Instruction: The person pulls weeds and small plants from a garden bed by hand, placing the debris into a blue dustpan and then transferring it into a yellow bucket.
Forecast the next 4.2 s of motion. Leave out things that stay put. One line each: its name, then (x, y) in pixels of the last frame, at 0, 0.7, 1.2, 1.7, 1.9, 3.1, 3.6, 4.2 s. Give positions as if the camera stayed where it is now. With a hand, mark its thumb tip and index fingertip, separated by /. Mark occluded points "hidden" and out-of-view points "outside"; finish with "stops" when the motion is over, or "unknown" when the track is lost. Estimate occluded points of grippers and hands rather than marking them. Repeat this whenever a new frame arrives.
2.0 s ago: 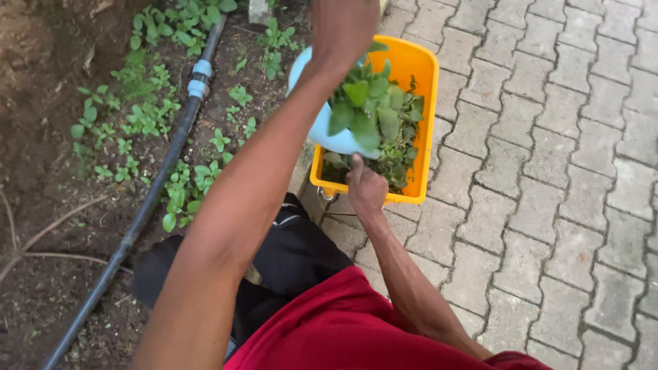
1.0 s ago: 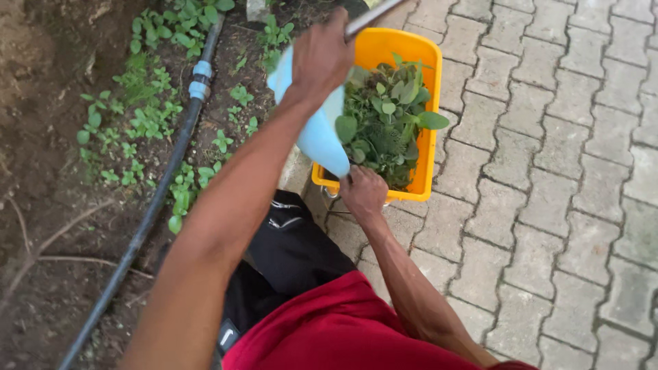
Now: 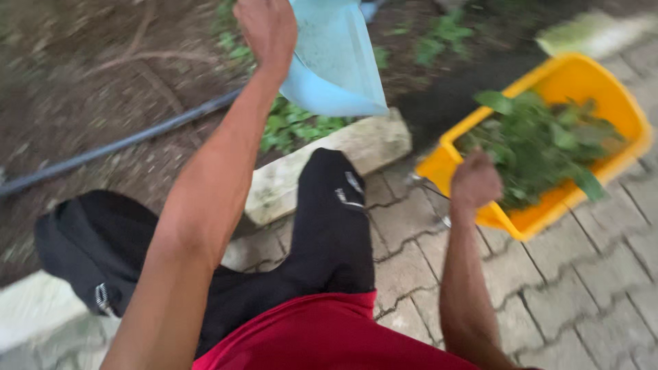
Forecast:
blue long-handled dustpan: (329, 60) (214, 194) (224, 193) (228, 207) (231, 204) (225, 203) (230, 197) (237, 201)
yellow bucket: (540, 146) (494, 191) (474, 209) (443, 236) stops
pile of leafy weeds: (535, 142) (528, 180) hidden hidden hidden hidden hidden hidden
left hand: outside (143, 193)/(155, 199) (182, 196)/(189, 198) (198, 198)/(197, 199) (197, 196)/(199, 198) (190, 198)/(198, 206) (184, 193)/(188, 197) (197, 198)/(207, 208)
right hand: (476, 148)/(475, 164) (482, 197)/(500, 212) unknown

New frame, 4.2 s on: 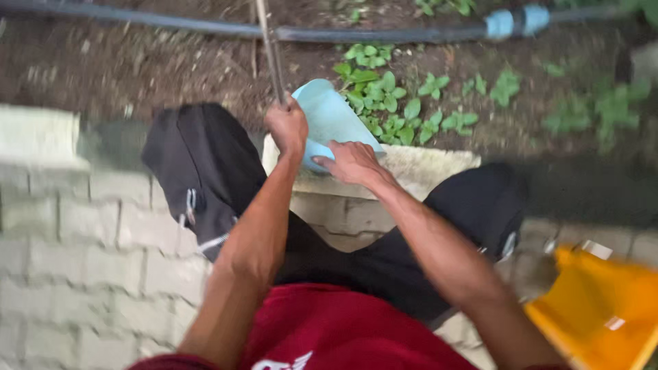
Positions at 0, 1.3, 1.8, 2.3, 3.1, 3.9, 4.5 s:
blue long-handled dustpan: (329, 123) (342, 122) (346, 114) (326, 79) (265, 63) (249, 77) (255, 68)
left hand: (289, 96)/(292, 112) (327, 103)/(326, 111) (331, 97)/(331, 106) (302, 52)/(303, 49) outside/(201, 1) (254, 8)/(246, 7) (295, 85)/(288, 77)
right hand: (315, 162)/(330, 154) (343, 174)/(361, 157) (345, 166)/(360, 157) (303, 133)/(321, 125) (249, 107)/(259, 101) (228, 115)/(235, 105) (331, 99)/(333, 96)

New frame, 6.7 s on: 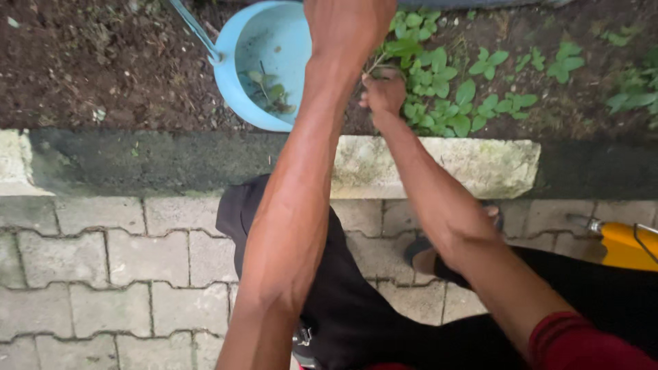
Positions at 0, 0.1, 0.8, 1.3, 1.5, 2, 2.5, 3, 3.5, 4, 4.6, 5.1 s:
blue long-handled dustpan: (269, 66) (269, 66) (269, 66) (269, 66) (269, 66) (269, 66) (269, 66) (269, 66) (260, 72) (289, 73) (331, 71) (319, 64)
broad-leaved weed: (399, 51) (401, 52) (406, 48) (366, 103) (364, 99) (455, 34) (402, 64) (379, 74) (324, 40) stops
handful of small green weeds: hidden hidden hidden hidden hidden hidden hidden hidden hidden (422, 70) (422, 70) (417, 55)
left hand: outside (387, 6)/(375, 7) (380, 32)/(357, 17) (398, 149)/(393, 146) (400, 172)/(400, 154) (394, 161)/(395, 150) (394, 164)/(393, 149) (353, 127)/(341, 116) (179, 9)/(178, 30) (219, 4)/(225, 21) (321, 94)/(295, 103) (360, 146)/(362, 115)
right hand: (364, 72)/(368, 73) (365, 70)/(370, 71) (404, 75)/(409, 58) (388, 110)/(381, 104) (386, 112)/(383, 109) (453, 61)/(450, 49) (418, 86)/(420, 78) (392, 96)/(397, 88) (266, 134)/(265, 114) (325, 127)/(316, 121) (344, 134)/(343, 125) (392, 69)/(402, 46)

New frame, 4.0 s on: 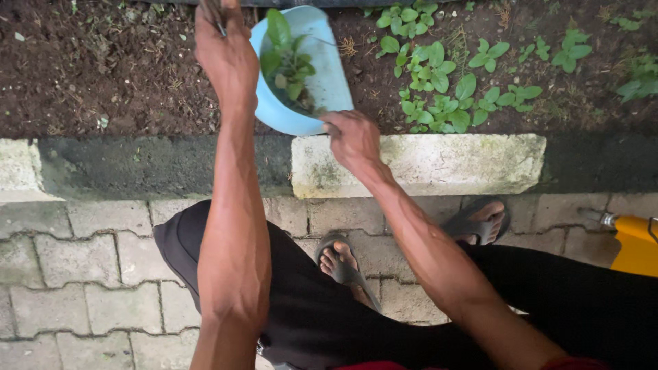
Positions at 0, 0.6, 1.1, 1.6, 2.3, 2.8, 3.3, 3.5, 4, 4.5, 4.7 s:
blue long-handled dustpan: (298, 70) (343, 68) (332, 61) stops
handful of small green weeds: (430, 67) (430, 67) (426, 52) (474, 16) (452, 31) (404, 34) (434, 67) (468, 48) (455, 58) (472, 32) (447, 39)
left hand: outside/(234, 17) (330, 92)/(303, 100) (368, 144)/(369, 113) (366, 164)/(379, 106) (368, 165)/(380, 115) (373, 163)/(384, 115) (376, 165)/(384, 121) (378, 166)/(391, 113) stops
right hand: (332, 125)/(323, 119) (352, 132)/(351, 123) (400, 66)/(410, 43) (453, 26)/(458, 20) (435, 38)/(434, 31) (399, 41)/(396, 35) (421, 76)/(420, 67) (455, 54)/(458, 43) (451, 71)/(447, 53) (477, 41)/(468, 28) (443, 52)/(442, 40)

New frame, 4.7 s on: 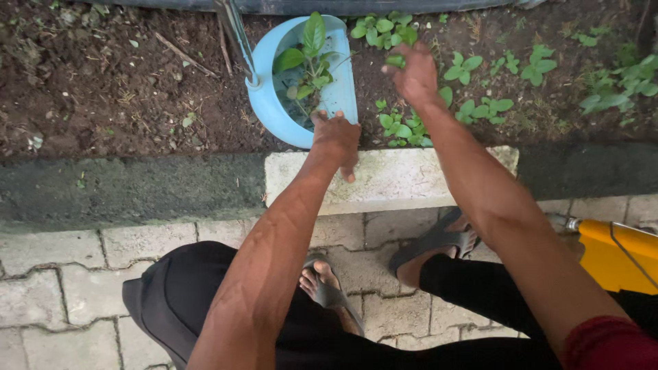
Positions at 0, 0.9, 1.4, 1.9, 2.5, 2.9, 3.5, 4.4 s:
handful of small green weeds: (398, 58) (407, 73) (305, 71) stops
handful of green seedlings: (403, 127) (403, 127) (403, 127) (410, 107) (414, 113) (407, 104) (421, 117) (438, 98)
left hand: (347, 180)/(354, 129) (345, 178)/(349, 135) (347, 175)/(349, 129) (347, 175)/(349, 134) (345, 174)/(353, 123) (346, 176)/(354, 124) (344, 177)/(347, 137) (345, 177)/(346, 142)
right hand: (395, 69)/(393, 58) (405, 89)/(394, 78) (355, 78)/(362, 69) (404, 101)/(396, 101) (405, 116)/(401, 115) (400, 104)/(391, 101) (412, 131)/(413, 117) (430, 114)/(429, 106)

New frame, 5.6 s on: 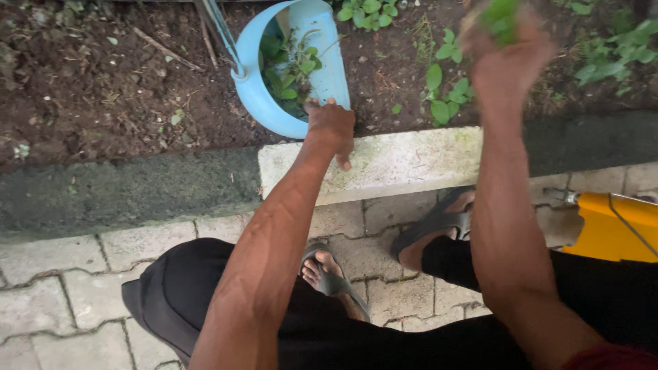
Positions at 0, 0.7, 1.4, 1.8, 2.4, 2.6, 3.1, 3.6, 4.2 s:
handful of green seedlings: (499, 21) (304, 83) stops
left hand: (344, 168)/(345, 130) (336, 167)/(337, 131) (357, 170)/(365, 113) (351, 178)/(377, 102) outside outside (325, 22)/outside (327, 38)/outside (318, 18)/outside
right hand: (477, 31)/(479, 16) (390, 77)/(376, 73) outside (401, 4)/outside (402, 2)/outside outside outside (357, 32)/(341, 27) outside

